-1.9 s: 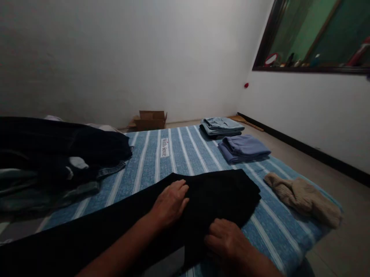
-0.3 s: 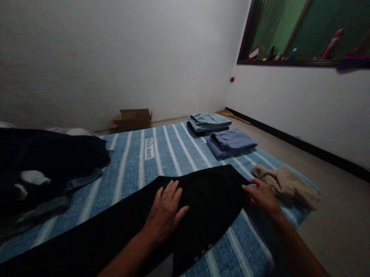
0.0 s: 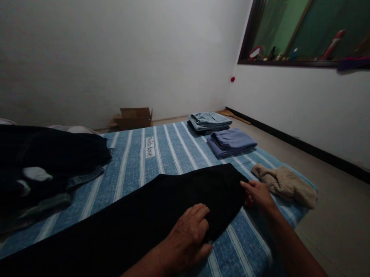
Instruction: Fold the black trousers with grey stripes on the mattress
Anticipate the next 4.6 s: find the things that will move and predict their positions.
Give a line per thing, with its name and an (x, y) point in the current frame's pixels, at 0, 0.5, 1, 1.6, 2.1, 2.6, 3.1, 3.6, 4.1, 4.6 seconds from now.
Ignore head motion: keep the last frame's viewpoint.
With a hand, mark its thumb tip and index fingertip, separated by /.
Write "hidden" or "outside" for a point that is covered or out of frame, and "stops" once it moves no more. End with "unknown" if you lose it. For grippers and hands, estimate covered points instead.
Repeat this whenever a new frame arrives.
black trousers with grey stripes: (136, 227) (137, 224) (138, 215) (148, 208) (149, 206) (148, 206) (147, 207) (141, 218) (121, 246) (121, 246)
left hand: (208, 251)/(207, 236) (204, 247)/(206, 245) (207, 246)/(202, 245) (241, 205)/(231, 179) (243, 208)/(231, 177) unknown
right hand: (240, 182)/(247, 190) (241, 182)/(246, 179) (240, 189)/(244, 181) (242, 181)/(242, 186) (235, 175)/(230, 170) (228, 169)/(227, 169) (229, 168)/(229, 169) (221, 174)/(214, 170) (213, 188)/(212, 177) (212, 191)/(212, 178)

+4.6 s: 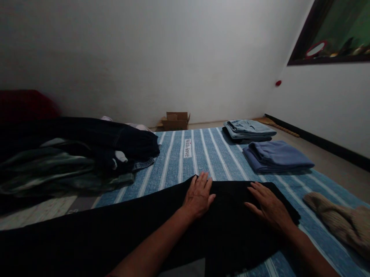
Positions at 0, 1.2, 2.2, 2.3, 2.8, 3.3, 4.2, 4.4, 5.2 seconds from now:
left hand: (216, 196)/(213, 180) (246, 253)/(248, 222) (233, 254)/(225, 211) (233, 255)/(224, 211) (230, 251)/(218, 207) (222, 238)/(208, 202) (216, 233)/(202, 201) unknown
right hand: (246, 203)/(248, 189) (247, 206)/(249, 189) (236, 217)/(233, 198) (236, 217)/(234, 198) (236, 217)/(234, 197) (236, 216)/(235, 197) (223, 231)/(224, 206) (223, 231)/(223, 206) (218, 230)/(219, 205)

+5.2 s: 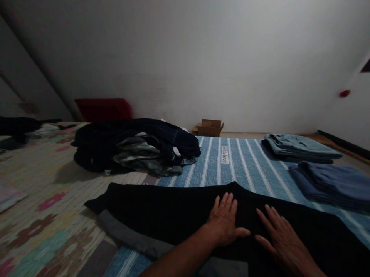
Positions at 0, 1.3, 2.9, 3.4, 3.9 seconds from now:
black trousers with grey stripes: (202, 212) (202, 212) hidden hidden (211, 224)
left hand: (253, 233)/(237, 202) (182, 208)/(176, 190) unknown
right hand: (256, 238)/(257, 214) (258, 244)/(256, 220) (198, 248)/(197, 216) (159, 245)/(169, 209) (158, 241)/(170, 208)

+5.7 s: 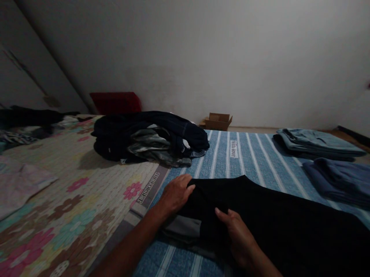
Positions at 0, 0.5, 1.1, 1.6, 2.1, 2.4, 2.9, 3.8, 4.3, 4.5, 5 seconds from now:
black trousers with grey stripes: (256, 219) (256, 219) (270, 218) (267, 221) (235, 208) (222, 206) (213, 208) (215, 215) stops
left hand: (192, 186)/(194, 181) (201, 213)/(200, 215) (207, 222)/(204, 206) (187, 243)/(189, 251) (160, 235)/(161, 223) (161, 230)/(161, 232) (158, 223)/(158, 227) (160, 231)/(164, 232) (168, 235)/(170, 236) (166, 240)/(170, 238) (164, 243)/(168, 241)
right hand: (213, 207)/(209, 206) (216, 203)/(214, 207) (218, 184)/(218, 189) (214, 177)/(213, 183) (164, 161)/(164, 163) (142, 167)/(143, 166) (136, 177)/(133, 184) (191, 182)/(195, 182) (193, 182)/(194, 178) (193, 183)/(195, 179) (194, 180)/(196, 181)

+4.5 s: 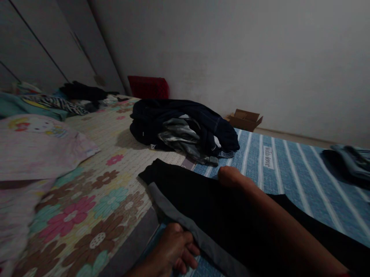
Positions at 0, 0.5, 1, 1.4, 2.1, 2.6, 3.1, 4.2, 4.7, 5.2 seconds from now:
black trousers with grey stripes: (246, 229) (246, 230) (247, 231) (247, 231) (248, 232) (243, 230) (244, 232) (317, 261) outside (320, 246)
left hand: (191, 238)/(196, 238) (189, 240)/(194, 240) (192, 236)/(195, 237) (192, 240)/(195, 241) (196, 230)/(190, 236) (151, 178)/(146, 179) unknown
right hand: (218, 182)/(220, 178) (220, 180)/(222, 181) (222, 184)/(224, 184) (223, 181)/(224, 184) (222, 184)/(224, 185) (223, 182)/(224, 185) (222, 181)/(223, 184) (218, 199)/(216, 193) (319, 219)/(304, 235) unknown

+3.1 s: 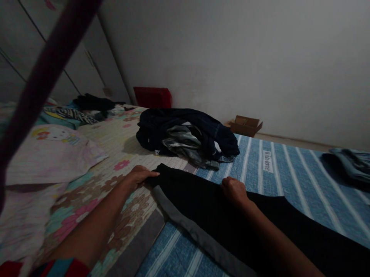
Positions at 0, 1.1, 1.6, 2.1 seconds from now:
black trousers with grey stripes: (246, 235) (308, 252) outside (317, 245)
right hand: (223, 184)/(224, 187) (219, 200)/(217, 194) (310, 215)/(299, 232) unknown

